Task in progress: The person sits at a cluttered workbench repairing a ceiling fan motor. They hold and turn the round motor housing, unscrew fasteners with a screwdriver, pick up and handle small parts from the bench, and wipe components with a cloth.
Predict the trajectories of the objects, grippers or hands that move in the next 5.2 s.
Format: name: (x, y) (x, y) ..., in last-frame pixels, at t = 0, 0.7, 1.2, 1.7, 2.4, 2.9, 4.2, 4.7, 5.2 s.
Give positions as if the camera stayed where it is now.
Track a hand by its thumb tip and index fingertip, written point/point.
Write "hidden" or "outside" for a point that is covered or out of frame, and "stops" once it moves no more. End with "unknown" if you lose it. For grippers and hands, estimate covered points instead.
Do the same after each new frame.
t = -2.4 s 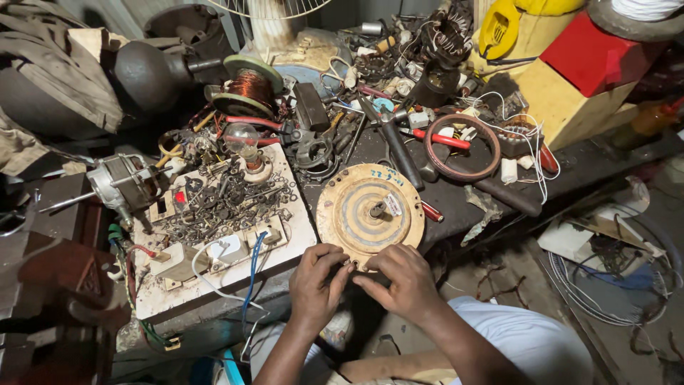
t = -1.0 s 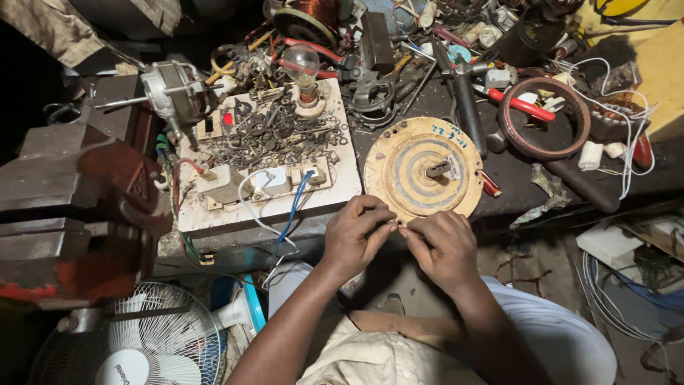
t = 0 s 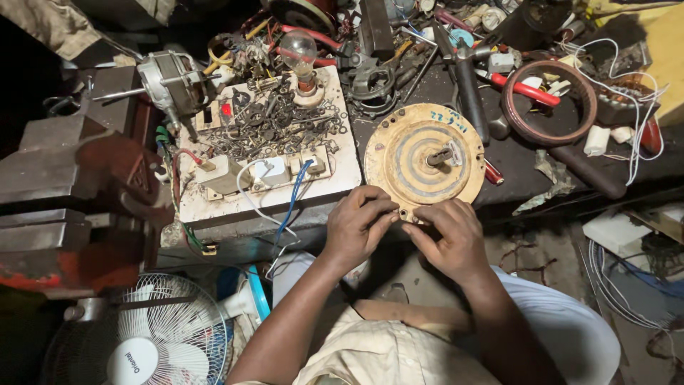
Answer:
round cream ceiling fan motor housing: (424, 160) (424, 158) (424, 158) (424, 158) (442, 149) (441, 149) (426, 161) stops
left hand: (395, 218)/(392, 204) (396, 217)/(399, 205) (399, 217)/(394, 204) (399, 215)/(394, 202) (400, 219)/(397, 204) (410, 213)/(403, 203) (397, 218)/(396, 207) stops
right hand: (408, 226)/(417, 214) (411, 225)/(412, 211) (411, 223)/(414, 211) (410, 223)/(416, 211) (350, 162)/(348, 152) (360, 163)/(357, 148) (408, 225)/(416, 212) stops

